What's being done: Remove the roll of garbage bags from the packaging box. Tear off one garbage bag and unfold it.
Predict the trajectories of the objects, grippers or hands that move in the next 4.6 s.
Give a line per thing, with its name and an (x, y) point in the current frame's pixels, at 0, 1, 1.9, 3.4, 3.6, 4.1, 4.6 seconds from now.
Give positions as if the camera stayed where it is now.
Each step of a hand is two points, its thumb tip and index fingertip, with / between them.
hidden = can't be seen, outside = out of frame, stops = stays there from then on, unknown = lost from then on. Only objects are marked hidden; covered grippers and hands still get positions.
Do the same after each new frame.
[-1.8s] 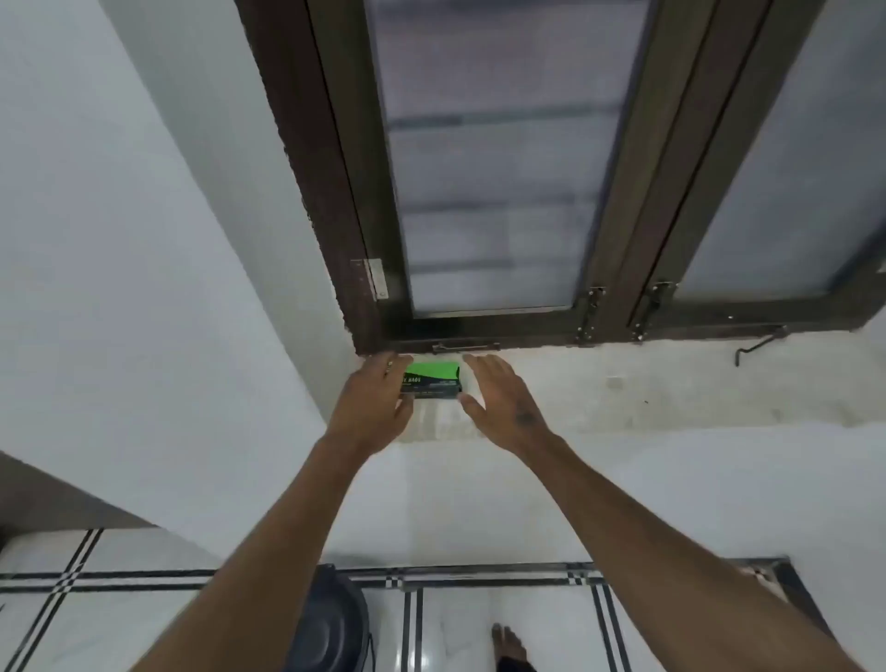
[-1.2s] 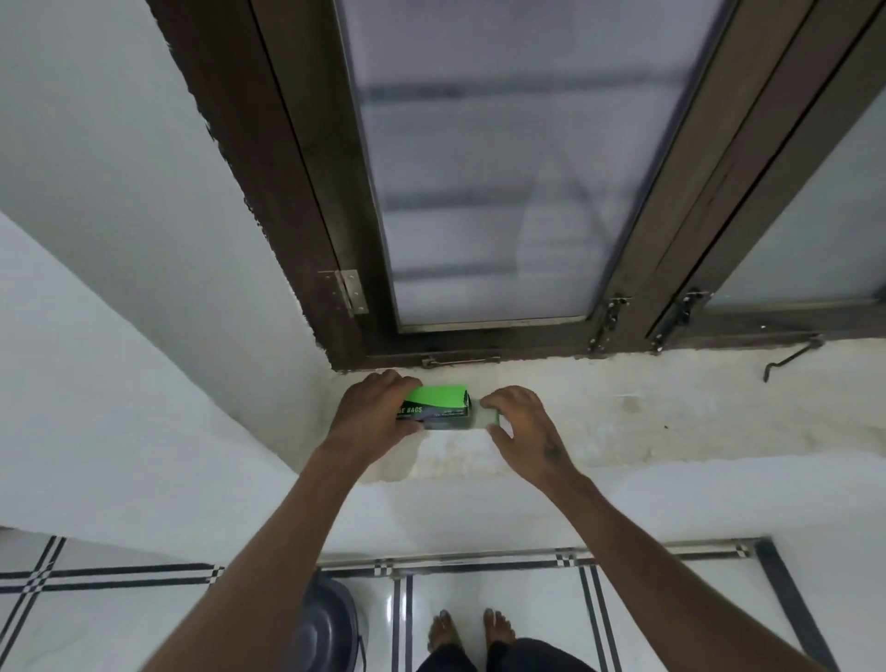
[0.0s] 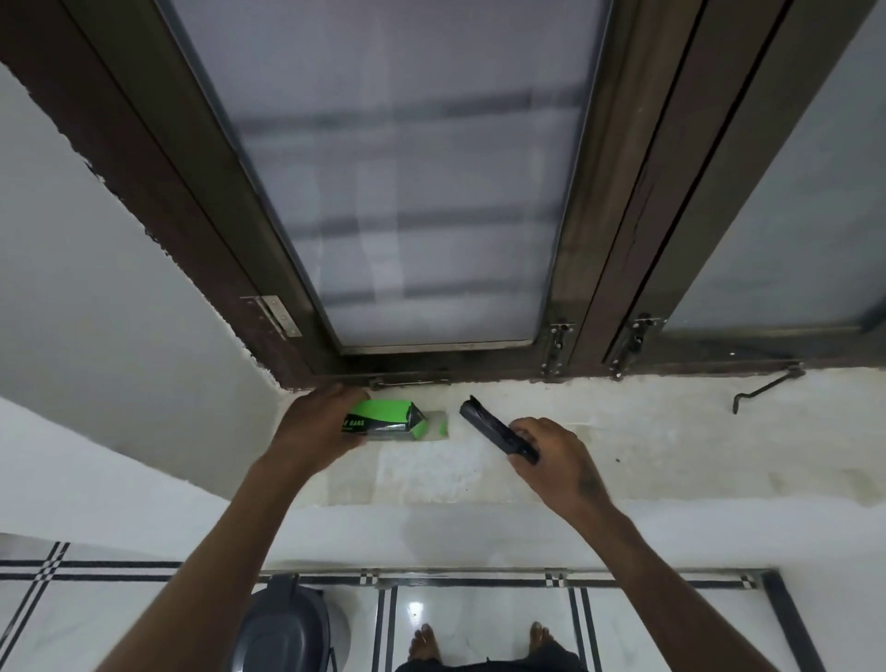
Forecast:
roll of black garbage bags: (498, 430) (569, 441) (548, 418) (566, 423) (570, 424) (561, 426) (561, 428)
single black garbage bag: hidden hidden (701, 420) (720, 438) (743, 449) (739, 442) (740, 442)
left hand: (365, 440)/(368, 396) (552, 405)/(571, 421) (584, 414)/(584, 420) (586, 410)/(597, 412) (588, 411)/(599, 412) (574, 412)/(589, 407) (570, 414)/(586, 405)
right hand: (513, 456)/(510, 429) (607, 418)/(598, 431) (876, 394)/(858, 407) (657, 404)/(652, 382) (600, 409)/(592, 376) (585, 408)/(588, 410) (590, 406)/(580, 408)

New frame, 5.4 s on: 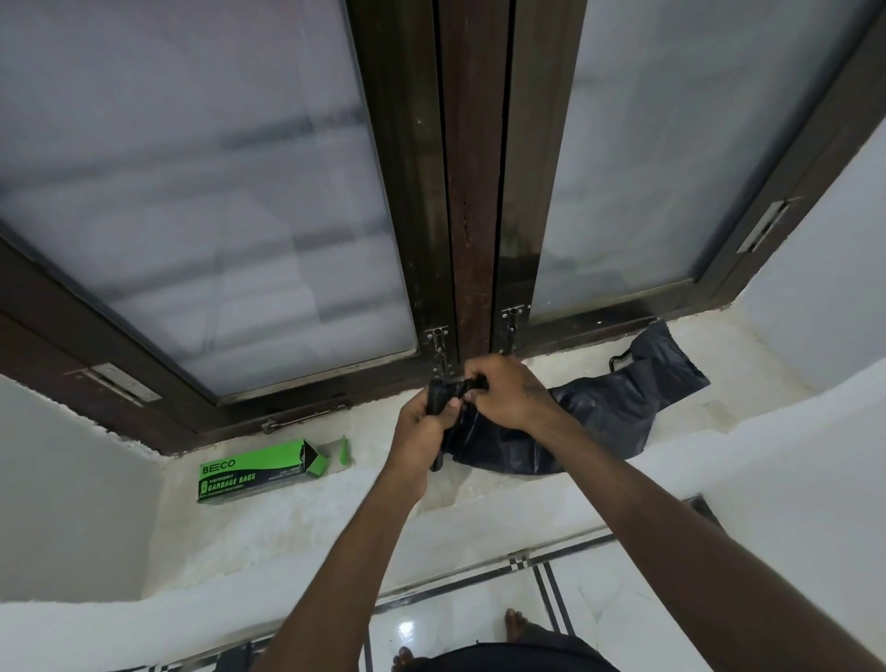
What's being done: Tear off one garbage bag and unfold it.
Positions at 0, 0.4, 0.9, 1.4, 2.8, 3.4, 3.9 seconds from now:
roll of black garbage bags: (439, 420) (443, 422) (432, 413) (424, 422) (369, 414) (355, 443) (341, 447)
left hand: (456, 401)/(466, 392) (461, 425)/(474, 414) (428, 385)/(429, 378) (414, 385)/(418, 383) (355, 411)/(342, 398) (267, 475)/(270, 450) (294, 492)/(288, 442)
right hand: (471, 395)/(474, 398) (487, 397)/(482, 405) (474, 376)/(475, 381) (468, 410)/(467, 411) (378, 447)/(406, 391) (394, 428)/(378, 439) (355, 447)/(354, 433)

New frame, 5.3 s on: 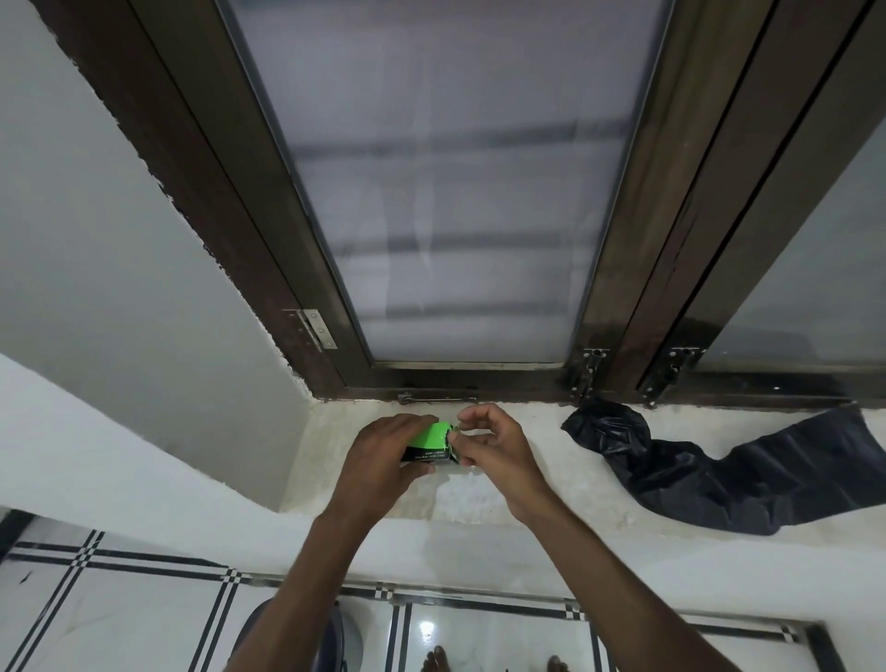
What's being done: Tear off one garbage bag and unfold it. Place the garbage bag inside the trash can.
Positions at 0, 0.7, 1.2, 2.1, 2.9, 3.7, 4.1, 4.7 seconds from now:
green and black garbage bag box: (413, 441) (378, 444) stops
single black garbage bag: (727, 482) (727, 482) (741, 481) (705, 600) outside hidden outside outside
left hand: (433, 473)/(433, 421) (456, 449)/(450, 406) (695, 459)/(707, 458) (741, 668)/outside outside unknown
right hand: (450, 438)/(459, 422) (581, 432)/(571, 422) (854, 472)/(885, 474) outside outside unknown

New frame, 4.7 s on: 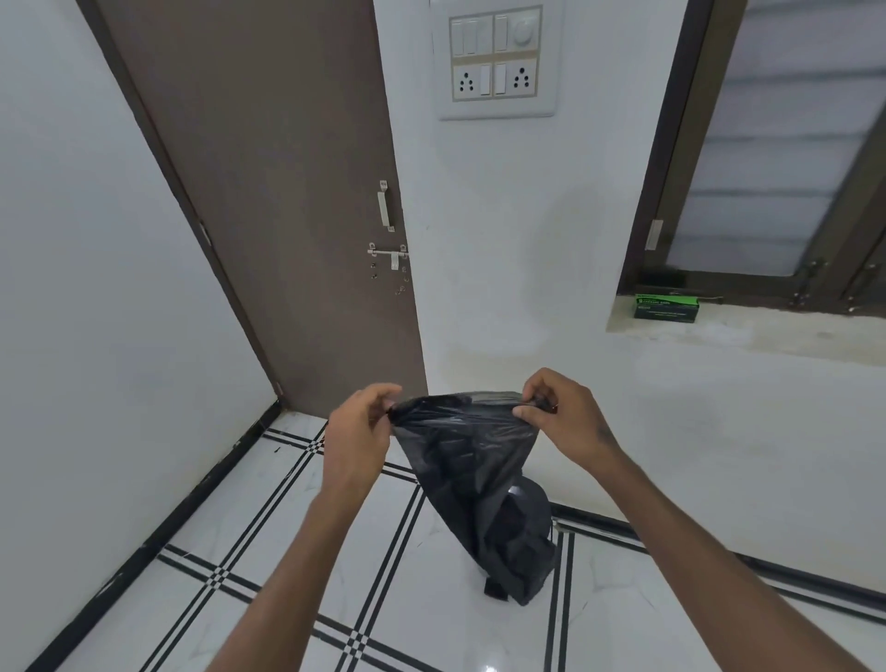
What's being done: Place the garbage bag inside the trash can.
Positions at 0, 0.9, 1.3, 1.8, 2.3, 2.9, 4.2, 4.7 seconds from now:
single black garbage bag: (473, 478) (484, 433) (503, 430) (504, 413) (519, 427) (501, 413) (518, 470) (522, 407)
left hand: (387, 416)/(399, 391) (419, 435)/(417, 421) (420, 453)/(438, 437) (413, 422)/(422, 432) (400, 449)/(417, 438) (404, 410)/(411, 417) (393, 497)/(395, 491) (426, 435)/(426, 430)
right hand: (516, 410)/(525, 404) (583, 423)/(546, 424) (590, 410)/(584, 415) (585, 419)/(569, 383) (609, 432)/(598, 413) (585, 440)/(574, 416) (626, 481)/(617, 488) (619, 436)/(601, 424)

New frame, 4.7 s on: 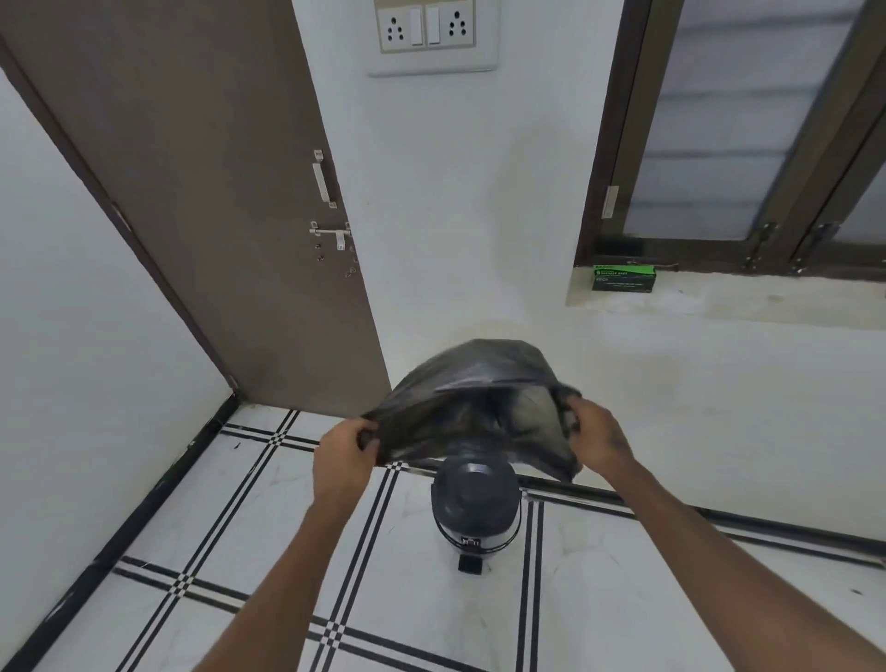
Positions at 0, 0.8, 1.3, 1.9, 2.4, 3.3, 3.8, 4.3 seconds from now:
single black garbage bag: (473, 405) (481, 413) (474, 447) (428, 412) (431, 402) (445, 459) (471, 445) (470, 458)
left hand: (374, 439)/(374, 433) (384, 449)/(388, 442) (365, 466)/(361, 462) (341, 426)/(341, 408) (342, 411)/(347, 408) (364, 448)/(378, 436) (409, 447)/(414, 427) (444, 474)/(444, 440)
right hand: (578, 423)/(560, 411) (578, 396)/(560, 382) (576, 411)/(558, 396) (526, 412)/(515, 396) (515, 402)/(513, 386) (520, 460)/(517, 451) (520, 470)/(527, 441) (512, 500)/(515, 466)

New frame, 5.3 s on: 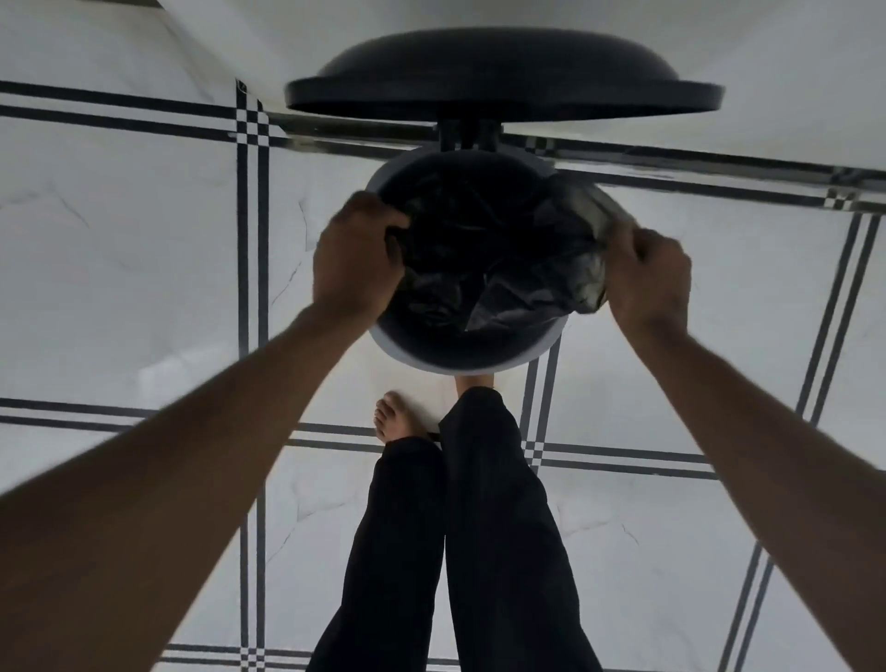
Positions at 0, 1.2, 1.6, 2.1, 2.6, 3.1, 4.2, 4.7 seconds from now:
single black garbage bag: (496, 249) (470, 233) (467, 248) (465, 252) (465, 254) (465, 253) (485, 265) (473, 266)
left hand: (389, 234)/(405, 223) (352, 232)/(359, 238) (349, 289)/(347, 245) (367, 314)/(360, 253) (374, 317)/(345, 245) (356, 313)/(349, 270) (357, 222)/(362, 222) (359, 217)/(364, 219)
right hand: (624, 227)/(619, 275) (575, 319)/(583, 271) (563, 332)/(569, 314) (551, 361)/(562, 319) (537, 356)/(552, 321) (552, 351)/(552, 333) (436, 263)/(455, 252) (447, 311)/(464, 299)

